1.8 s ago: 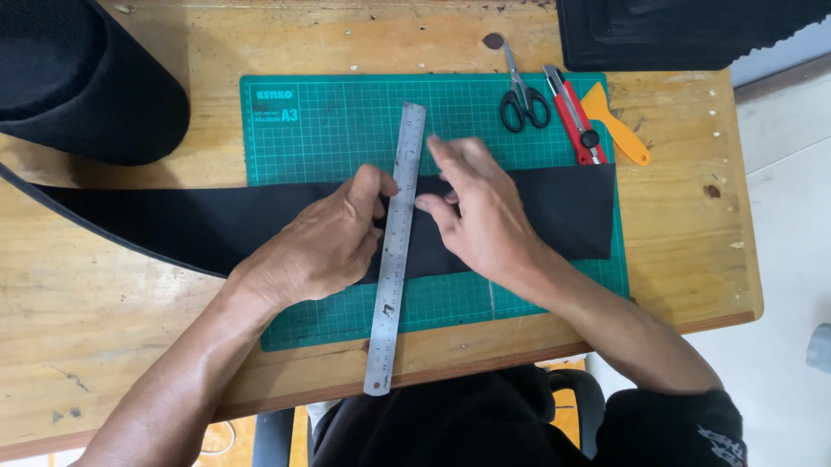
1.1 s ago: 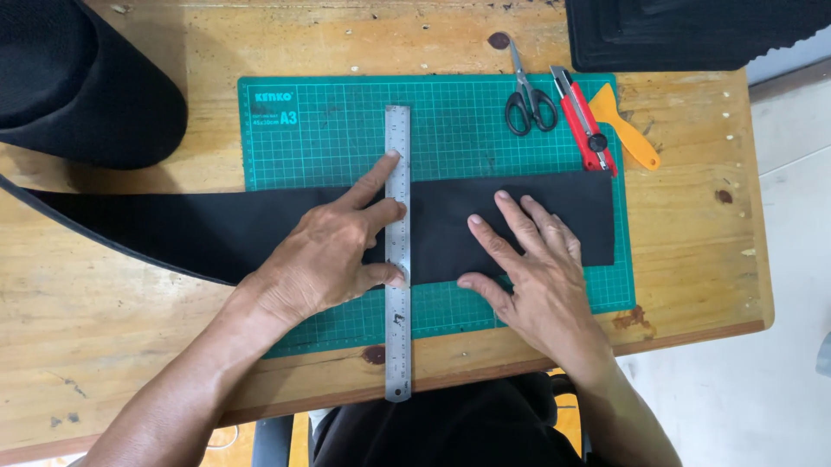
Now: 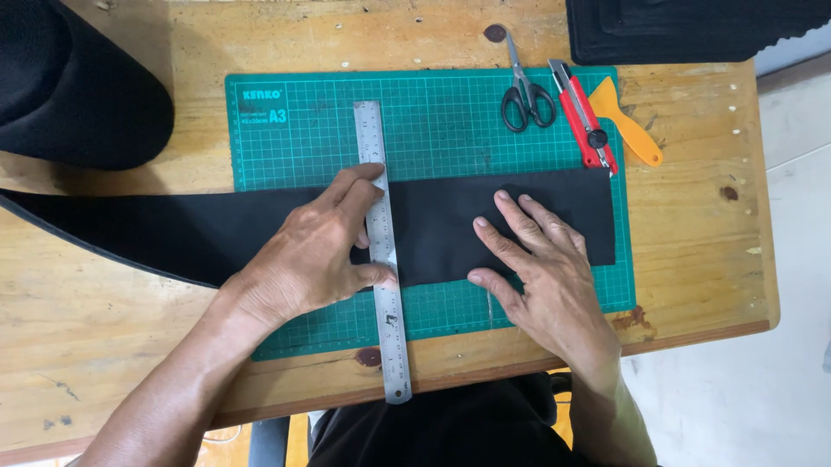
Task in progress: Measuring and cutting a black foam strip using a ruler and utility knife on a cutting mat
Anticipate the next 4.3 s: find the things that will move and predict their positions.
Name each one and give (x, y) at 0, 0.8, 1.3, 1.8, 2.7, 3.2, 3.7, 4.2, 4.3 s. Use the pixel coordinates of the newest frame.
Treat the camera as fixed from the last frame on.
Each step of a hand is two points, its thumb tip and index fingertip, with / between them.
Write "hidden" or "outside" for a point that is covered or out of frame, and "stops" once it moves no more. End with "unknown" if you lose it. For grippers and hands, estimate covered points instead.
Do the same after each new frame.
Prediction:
right hand: (472, 275)/(473, 223) (471, 274)/(472, 223) (472, 274)/(473, 222) (471, 274)/(472, 223) (471, 274)/(473, 224) (470, 275)/(472, 225) (450, 320)/(472, 221) (441, 288)/(469, 226) (435, 287)/(449, 248)

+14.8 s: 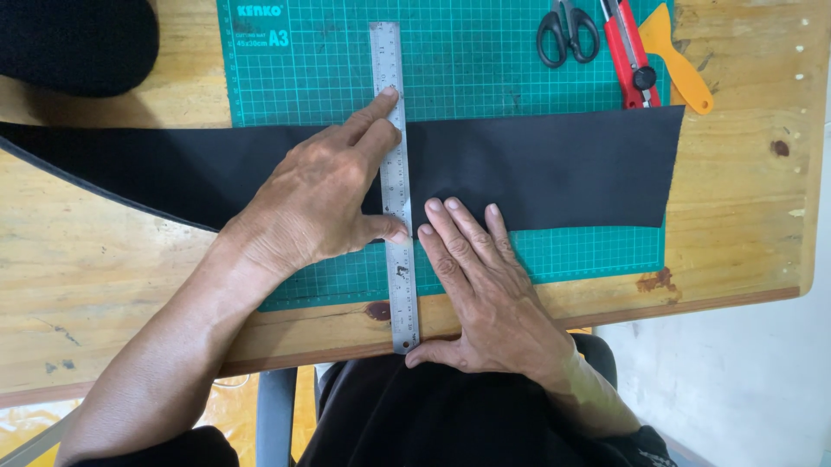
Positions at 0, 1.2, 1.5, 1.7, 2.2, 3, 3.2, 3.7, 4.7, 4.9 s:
red utility knife: (630, 54) (630, 54) (630, 54) (630, 54) (619, 49) (519, 206) (470, 217) (445, 204) (436, 209) (441, 223)
left hand: (399, 243)/(392, 148) (404, 239)/(394, 147) (400, 231)/(392, 151) (398, 231)/(395, 143) (392, 226)/(394, 135) (397, 231)/(384, 166) (392, 217)/(396, 163) (392, 215)/(397, 164) (390, 222)/(395, 170) (389, 223)/(394, 169)
right hand: (395, 367)/(421, 228) (396, 361)/(404, 274) (401, 366)/(404, 276) (459, 306)/(467, 235) (619, 54)/(631, 40) (505, 199)/(517, 141) (459, 202)/(463, 148) (434, 185)/(431, 136) (421, 186)/(411, 140) (420, 199)/(412, 161)

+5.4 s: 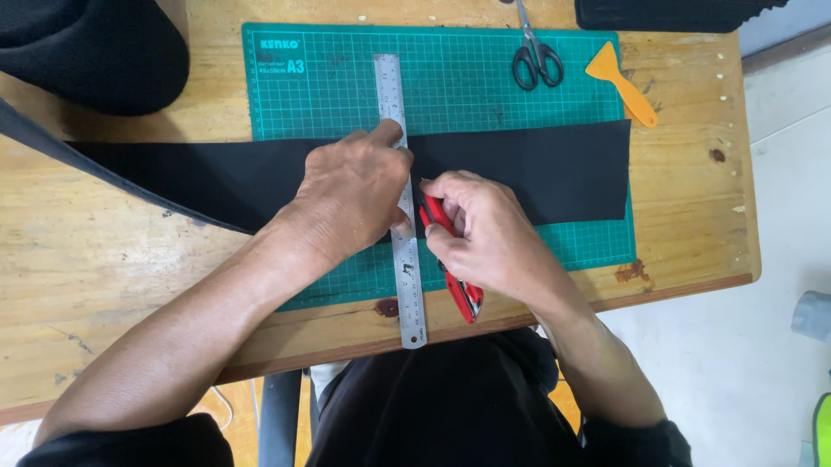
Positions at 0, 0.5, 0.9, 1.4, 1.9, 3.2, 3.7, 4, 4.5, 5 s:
red utility knife: (449, 250) (454, 287) (460, 314) (466, 230) (442, 206) (457, 292) (471, 285) (448, 206) (435, 212) (449, 256)
right hand: (432, 227)/(418, 199) (438, 262)/(421, 230) (442, 289)/(425, 255) (450, 209)/(441, 166) (433, 183)/(424, 142) (440, 270)/(418, 235) (454, 265)/(437, 214) (439, 186)/(430, 143) (425, 187)/(414, 144) (430, 238)/(416, 209)

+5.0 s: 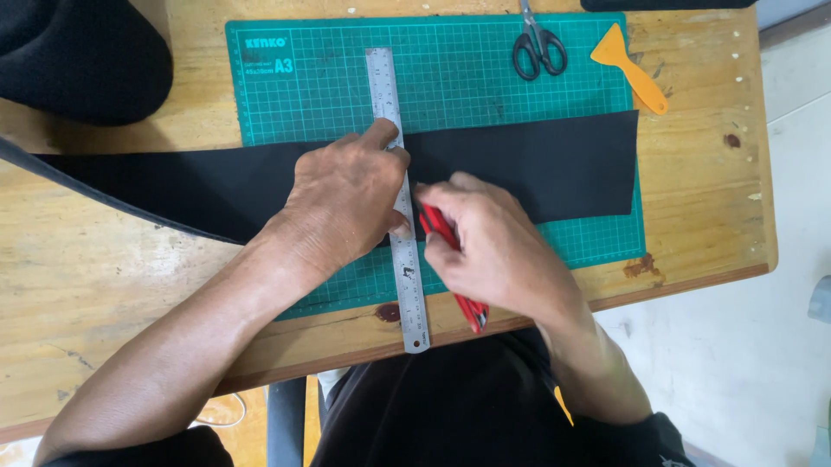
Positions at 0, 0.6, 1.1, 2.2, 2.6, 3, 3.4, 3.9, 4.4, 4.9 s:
steel ruler: (397, 200) (399, 200) (396, 204) (398, 207) (397, 208) (397, 208) (398, 206) (400, 207) (412, 202) (511, 127)
red utility knife: (451, 257) (497, 241) (477, 52) (490, 75) (490, 75) (490, 75) (491, 68) (577, 90) (594, 93) (594, 93)
rectangular black foam piece: hidden (526, 176) (526, 176) outside outside outside stops
left hand: (394, 226)/(398, 175) (403, 231)/(389, 184) (401, 234)/(387, 186) (403, 233)/(387, 189) (400, 234)/(390, 183) (398, 232)/(390, 182) (396, 229)/(395, 169) (393, 229)/(395, 172) (369, 232)/(340, 149) (376, 233)/(336, 147)
right hand: (430, 240)/(415, 210) (484, 239)/(477, 183) (475, 43)/(468, 18) outside outside outside (500, 89)/(515, 80) (595, 121)/(606, 115) (408, 296)/(400, 248) (546, 142)/(549, 143)

